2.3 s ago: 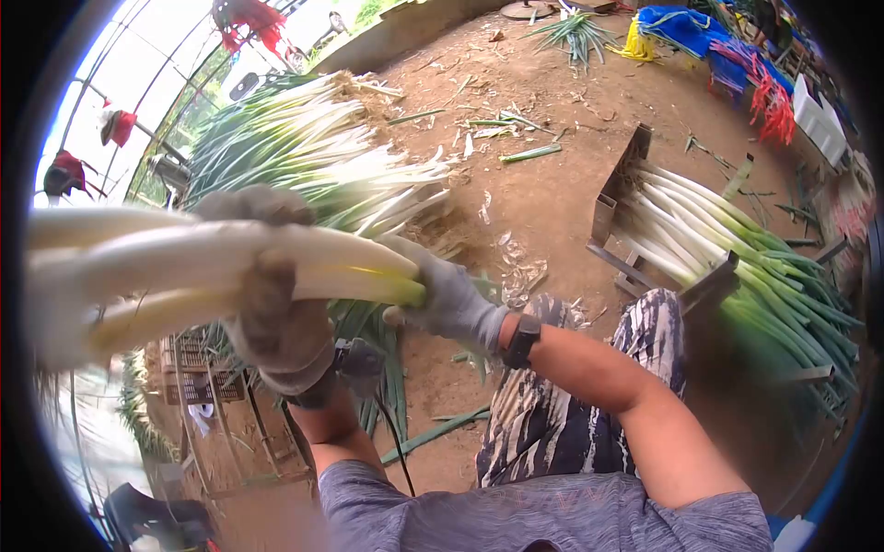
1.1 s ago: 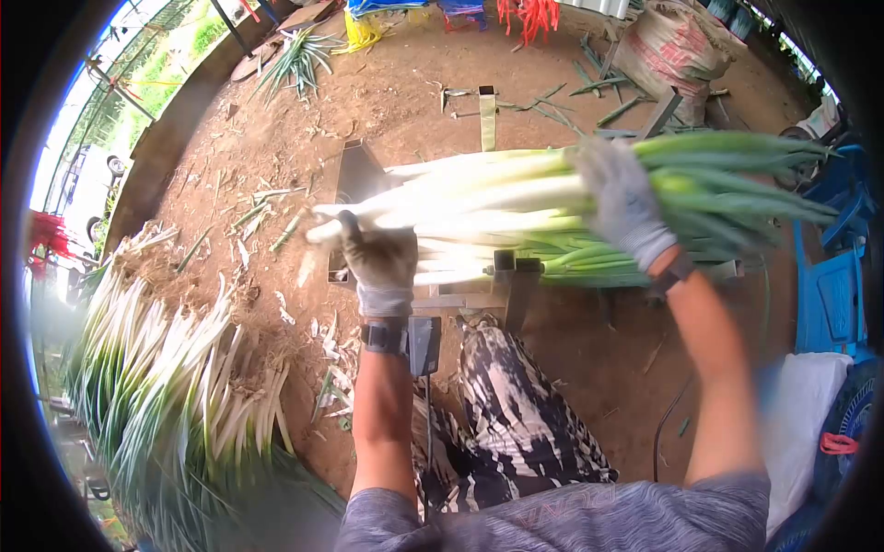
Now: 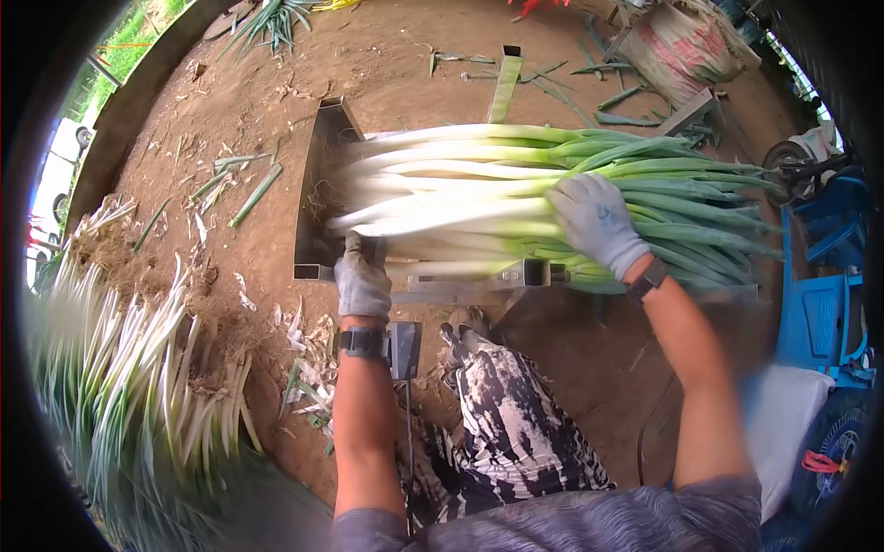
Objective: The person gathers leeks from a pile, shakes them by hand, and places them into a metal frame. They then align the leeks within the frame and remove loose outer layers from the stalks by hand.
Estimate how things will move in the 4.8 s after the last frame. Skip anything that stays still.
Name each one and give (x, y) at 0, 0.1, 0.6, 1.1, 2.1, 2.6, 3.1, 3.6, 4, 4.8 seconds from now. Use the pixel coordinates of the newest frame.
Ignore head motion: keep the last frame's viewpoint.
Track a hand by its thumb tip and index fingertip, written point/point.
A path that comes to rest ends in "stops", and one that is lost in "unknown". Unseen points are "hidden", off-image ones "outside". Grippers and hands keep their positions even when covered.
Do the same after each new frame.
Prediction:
bunch of leeks: (532, 210) (528, 212) (514, 205) (505, 216) (549, 218) (554, 213) hidden hidden hidden hidden
left hand: (353, 231)/(359, 230) (359, 229)/(362, 225) (430, 250)/(392, 225) (416, 253)/(421, 240) (405, 245)/(378, 213) (390, 249)/(371, 192) (344, 467)/(333, 458) (401, 483)/(401, 481) (312, 366)/(296, 352) (401, 503)/(358, 498)
right hand: (566, 216)/(555, 198) (561, 216)/(547, 192) (554, 215)/(530, 184) (544, 223)/(525, 185) (597, 253)/(593, 192) (589, 246)/(586, 187) (568, 330)/(552, 242) (530, 261)/(523, 240) (540, 252)/(537, 236) (578, 235)/(566, 207)

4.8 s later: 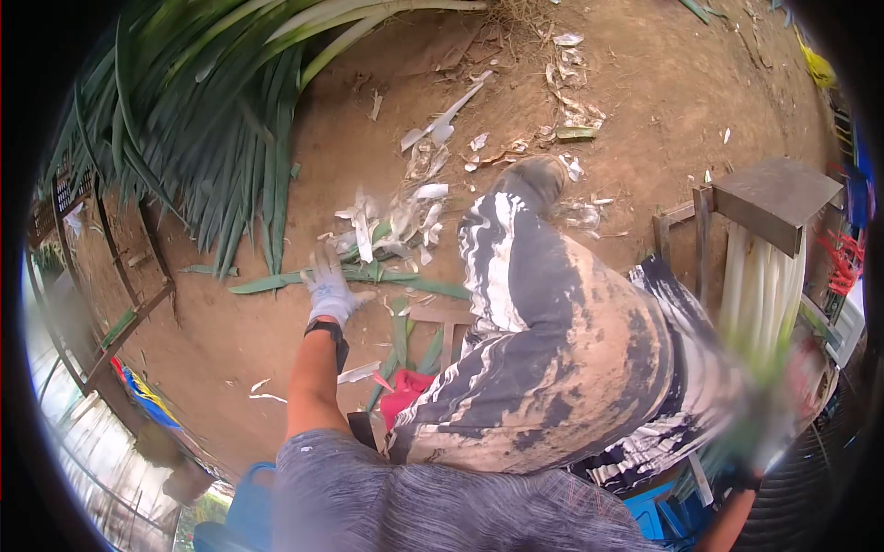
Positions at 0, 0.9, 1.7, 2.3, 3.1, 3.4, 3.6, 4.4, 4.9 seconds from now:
green leaf with peel scraps: (345, 272) (369, 222) (382, 214) outside (803, 256) stops
wooden stool with red seat: (421, 362) (421, 362) (421, 362) hidden hidden (535, 334) (537, 364) (570, 352) (560, 267)
left hand: (369, 298)/(334, 243) (421, 231)/(390, 173) (394, 239)/(393, 225) unknown
right hand: (766, 396)/(775, 378) (768, 399)/(784, 376) (768, 377)/(769, 372) (780, 365)/(778, 348) (779, 362)/(781, 347) (773, 375)/(775, 364) (767, 395)/(770, 384) (759, 424)/(759, 413) (781, 412)/(780, 404)

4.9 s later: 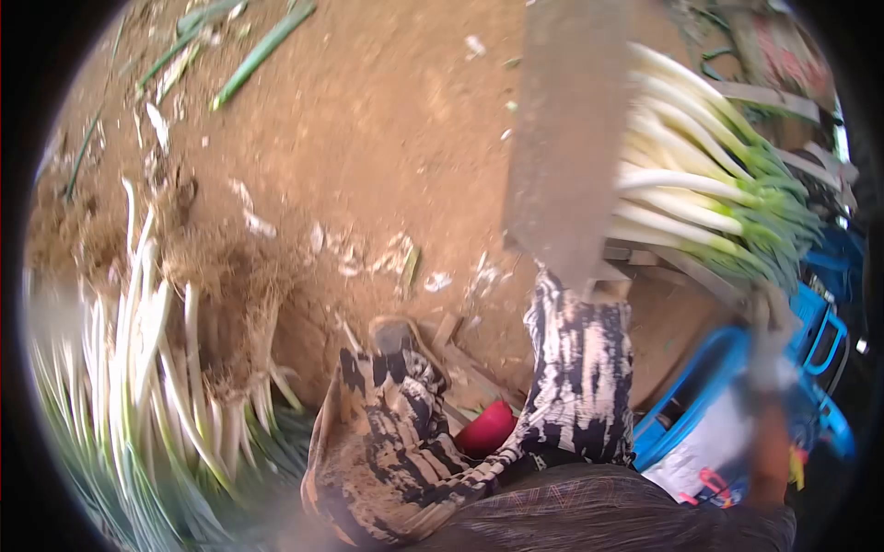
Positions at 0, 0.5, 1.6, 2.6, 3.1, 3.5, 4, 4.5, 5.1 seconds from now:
bunch of leeks: hidden hidden hidden hidden (138, 492) (129, 440) (159, 454) outside outside
metal frame holding leeks: (670, 186) (670, 186) (648, 150) (621, 193) (622, 169) stops
wooden stool with red seat: (477, 400) (472, 377) (472, 377) hidden hidden hidden hidden hidden hidden
left hand: (389, 408)/(393, 404) (274, 432)/(277, 405) (474, 150)/(474, 134) (312, 409)/(313, 400) (252, 467)/(233, 455) (152, 413)/(113, 400) (169, 430)/(151, 422) outside outside
right hand: (760, 296)/(758, 280) (767, 267)/(762, 235) (775, 281)/(764, 240) (734, 327)/(724, 283) (721, 258)/(713, 222) (734, 296)/(726, 259) (718, 280)/(714, 252) (718, 281)/(707, 253) outside

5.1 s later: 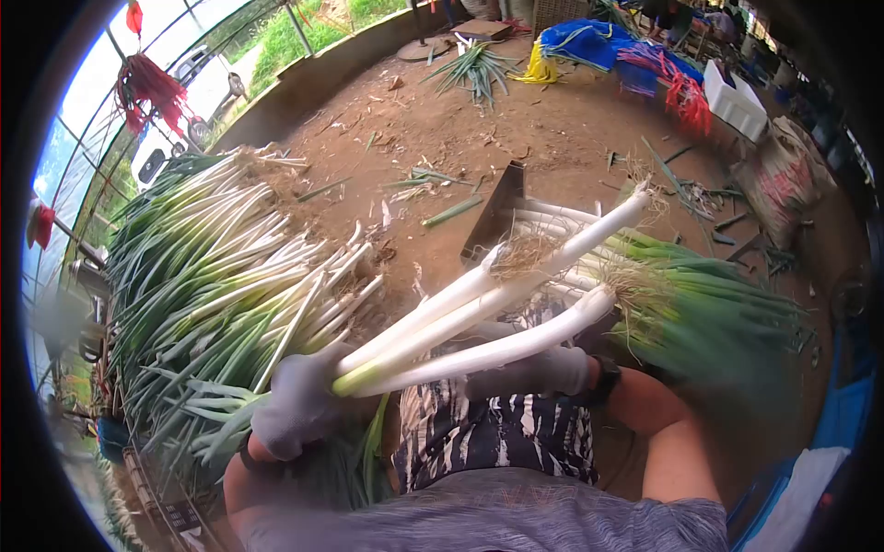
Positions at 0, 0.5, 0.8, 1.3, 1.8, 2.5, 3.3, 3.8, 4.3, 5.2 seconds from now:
bunch of leeks: (345, 375) (428, 370) (408, 381) (393, 390) (347, 406) (273, 425) (207, 242) (655, 166) (624, 281) (628, 286)
left hand: (373, 398)/(360, 363) (452, 396)/(432, 363) (433, 388)/(403, 366) (417, 407)/(395, 379) (376, 365)/(380, 355) (294, 346)/(310, 297) (47, 324)/(45, 265) (408, 136)/(432, 92) (531, 242)/(540, 246) (524, 236)/(535, 240)
right hand: (472, 392)/(447, 328) (491, 318)/(466, 301) (452, 275)/(446, 269) (443, 260)/(439, 229) (380, 288)/(356, 263) (196, 337)/(236, 325) (229, 268)/(199, 174) (670, 134)/(667, 90) (654, 308)/(653, 284) (676, 300)/(672, 287)

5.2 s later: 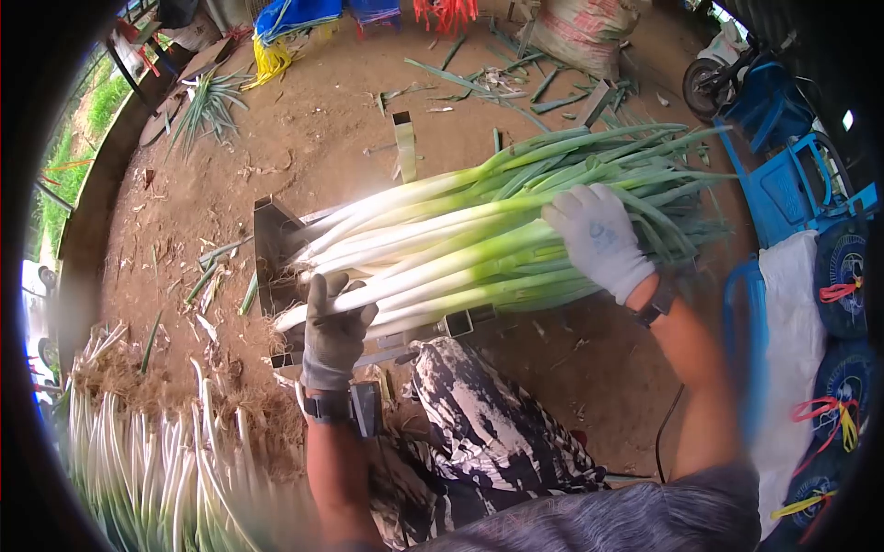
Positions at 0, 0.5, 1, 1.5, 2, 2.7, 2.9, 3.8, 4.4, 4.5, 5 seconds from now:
bunch of leeks: (497, 259) (489, 283) (468, 297) (468, 292) (467, 280) (458, 258) (445, 265) (459, 241) hidden hidden hidden
left hand: (325, 291)/(342, 280) (315, 290)/(333, 296) (327, 307)/(352, 309) (340, 318)/(356, 332) (348, 319)/(358, 353) (347, 300)/(340, 277) (344, 300)/(339, 283) (363, 258)/(333, 234) stops
right hand: (568, 228)/(553, 216) (582, 279)/(561, 267) (526, 290)/(539, 283) (516, 297)/(533, 288) (512, 258)/(499, 235) (464, 230)/(447, 217) (469, 228)/(450, 217) (466, 205)/(469, 178) (687, 170)/(689, 149) (669, 156)/(676, 138) (420, 209)/(427, 203)

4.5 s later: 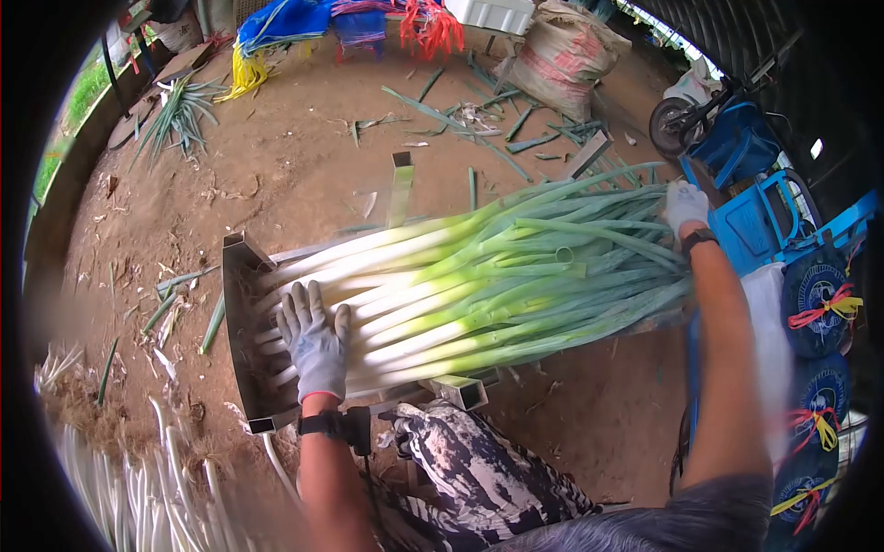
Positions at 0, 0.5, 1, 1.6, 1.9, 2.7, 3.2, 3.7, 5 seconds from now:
bunch of leeks: hidden hidden hidden hidden hidden hidden outside outside (341, 550)
right hand: (657, 206)/(663, 188) (426, 266)/(434, 259) (588, 58)/(581, 39) (516, 195)/(519, 191) (495, 186)/(499, 175) (443, 242)/(454, 238) (485, 263)/(476, 244) (447, 364)/(439, 339) outside

